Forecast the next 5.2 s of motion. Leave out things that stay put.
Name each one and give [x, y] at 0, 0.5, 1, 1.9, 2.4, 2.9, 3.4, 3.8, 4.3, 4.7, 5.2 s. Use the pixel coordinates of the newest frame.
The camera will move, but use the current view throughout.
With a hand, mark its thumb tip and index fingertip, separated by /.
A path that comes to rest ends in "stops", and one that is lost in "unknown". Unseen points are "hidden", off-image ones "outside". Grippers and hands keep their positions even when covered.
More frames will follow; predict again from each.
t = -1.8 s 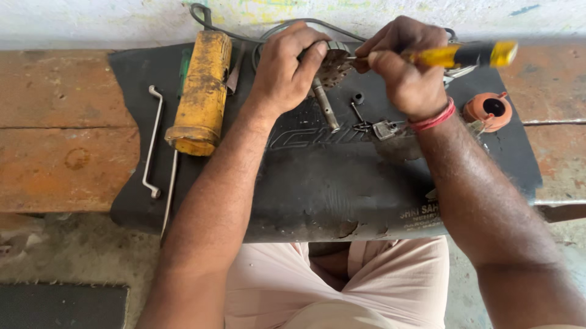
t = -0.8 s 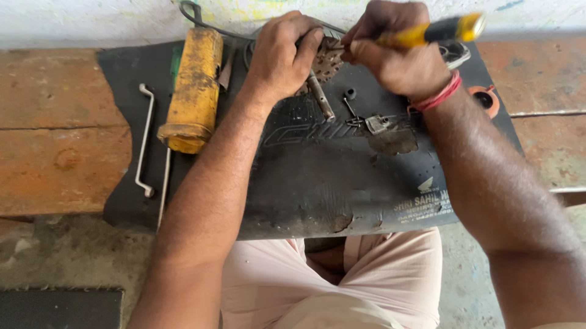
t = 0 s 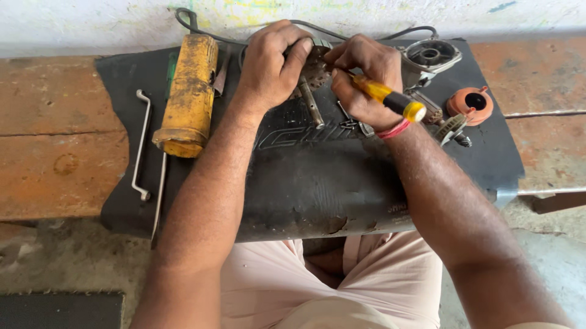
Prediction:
yellow screwdriver with black tape: [370, 88] [386, 81] [401, 69] [407, 53] [408, 62] [415, 50] [395, 92] [372, 101] [400, 40] [408, 41] [395, 66]
left hand: [308, 40]/[308, 41] [305, 42]/[307, 43] [302, 41]/[306, 40] [304, 43]/[304, 43] [302, 41]/[303, 41] [305, 49]/[305, 46] [296, 46]/[298, 43] [303, 43]/[303, 42] [309, 43]/[306, 44] [302, 41]/[301, 43] [300, 39]/[301, 42]
right hand: [342, 69]/[349, 70] [347, 67]/[352, 70] [358, 61]/[358, 63] [363, 53]/[362, 58] [364, 55]/[367, 57] [371, 54]/[368, 57] [354, 72]/[362, 74] [339, 78]/[349, 77] [355, 48]/[349, 51] [368, 42]/[366, 45] [355, 57]/[358, 59]

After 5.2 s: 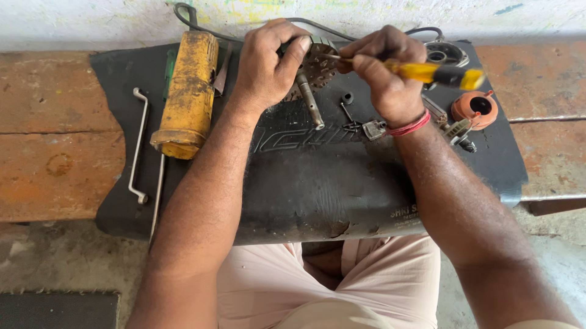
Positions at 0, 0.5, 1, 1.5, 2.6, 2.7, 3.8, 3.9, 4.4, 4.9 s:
yellow screwdriver with black tape: [405, 69] [395, 94] [415, 64] [424, 70] [418, 53] [424, 43] [428, 45] [425, 42] [384, 97] [430, 49]
round slotted fan stator with shaft: [303, 68] [299, 67] [305, 68] [299, 67] [320, 66] [317, 65] [313, 65] stops
left hand: [306, 39]/[306, 42] [293, 35]/[297, 33] [310, 59]/[310, 51] [298, 64]/[292, 43] [332, 48]/[332, 34] [330, 46]/[331, 33] [322, 43]/[321, 32] [322, 43]/[322, 31] [324, 48]/[324, 35] [315, 48]/[314, 33]
right hand: [363, 60]/[366, 61] [355, 75]/[365, 75] [374, 52]/[373, 53] [380, 61]/[383, 55] [374, 56]/[367, 59] [379, 47]/[372, 49] [383, 45]/[375, 44] [386, 43]/[381, 47] [357, 82]/[361, 78] [388, 59]/[382, 58]

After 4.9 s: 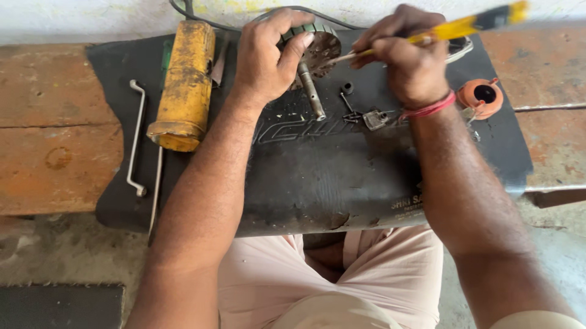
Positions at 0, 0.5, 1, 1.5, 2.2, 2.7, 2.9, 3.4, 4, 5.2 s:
yellow screwdriver with black tape: [430, 35] [408, 66] [419, 49] [384, 87] [396, 61] [389, 76] [409, 47] [418, 46] [402, 75] [382, 84]
round slotted fan stator with shaft: [304, 55] [306, 56] [290, 57] [300, 56] [296, 52] [298, 56] [296, 55] [293, 58] [304, 54] [306, 54]
left hand: [310, 34]/[309, 19] [312, 34]/[313, 19] [279, 25]/[281, 12] [314, 37]/[300, 20] [305, 29]/[293, 15] [305, 31]/[292, 21] [302, 29]/[290, 18] [276, 43]/[282, 23] [302, 43]/[299, 21] [301, 23]/[301, 24]
right hand: [387, 46]/[380, 44] [366, 54]/[370, 57] [365, 44]/[373, 43] [348, 68]/[356, 72] [348, 69]/[354, 66] [347, 63]/[354, 62] [362, 43]/[360, 42] [366, 48]/[373, 49] [349, 58]/[360, 56] [340, 55]/[352, 58]

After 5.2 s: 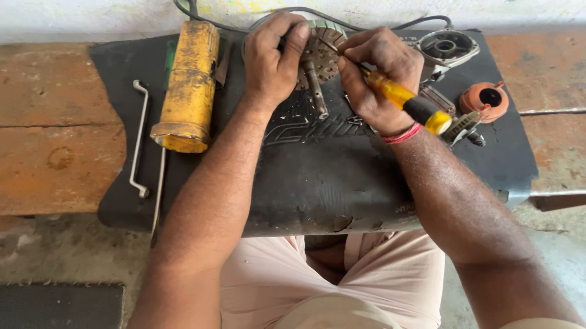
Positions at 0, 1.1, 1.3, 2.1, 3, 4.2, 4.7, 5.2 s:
yellow screwdriver with black tape: [385, 86] [400, 68] [411, 65] [462, 43] [399, 58] [383, 58] [446, 34] [391, 71]
round slotted fan stator with shaft: [309, 55] [309, 56] [308, 55] [309, 61] [313, 43] [303, 59] [296, 59] [305, 60]
left hand: [304, 25]/[305, 25] [307, 26]/[307, 25] [304, 25]/[303, 24] [300, 28]/[303, 30] [312, 53]/[321, 52] [302, 55]/[288, 29] [286, 35]/[286, 38] [308, 37]/[302, 34]
right hand: [344, 56]/[355, 59] [353, 46]/[363, 51] [366, 40]/[374, 49] [403, 30]/[403, 28] [354, 40]/[353, 29] [345, 58]/[343, 36] [401, 29]/[384, 28] [341, 56]/[348, 52]

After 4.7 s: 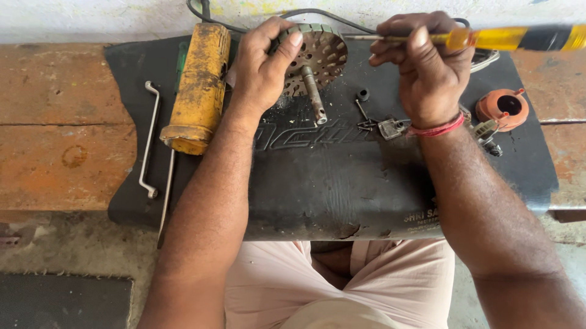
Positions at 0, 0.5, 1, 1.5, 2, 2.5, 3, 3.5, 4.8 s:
yellow screwdriver with black tape: [467, 38] [407, 75] [427, 59] [418, 64] [403, 87] [439, 52] [411, 83] [417, 80] [414, 70]
round slotted fan stator with shaft: [309, 60] [318, 62] stops
left hand: [299, 36]/[299, 38] [321, 38]/[315, 34] [329, 38]/[321, 32] [323, 35]/[312, 34] [326, 37]/[318, 33] stops
right hand: [419, 32]/[401, 31] [355, 58]/[362, 55] [364, 49]/[367, 46] [364, 46]/[364, 40] [357, 61]/[361, 60] [384, 44]/[382, 52] [362, 62]/[364, 59] [363, 65]/[363, 59] [362, 53]/[363, 55]

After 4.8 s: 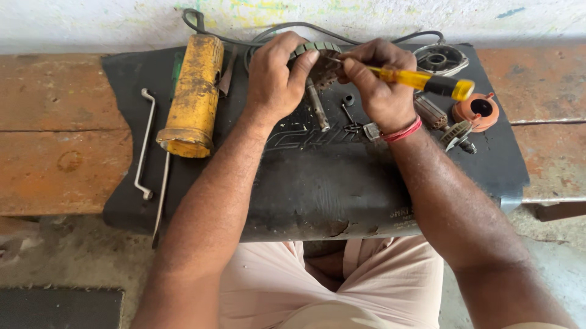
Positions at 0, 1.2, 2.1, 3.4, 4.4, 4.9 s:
yellow screwdriver with black tape: [396, 76] [455, 55] [413, 66] [430, 62] [430, 44] [420, 63]
round slotted fan stator with shaft: [311, 68] [307, 71] [303, 83] [322, 76] [330, 72] [329, 67]
left hand: [316, 50]/[308, 46] [311, 50]/[313, 34] [305, 67]/[301, 11] [321, 43]/[321, 42] [337, 47]/[331, 43] [333, 46]/[325, 43]
right hand: [349, 61]/[349, 63] [410, 28]/[405, 32] [359, 67]/[360, 69] [373, 54]/[377, 52] [383, 31]/[377, 46] [371, 43]/[374, 52]

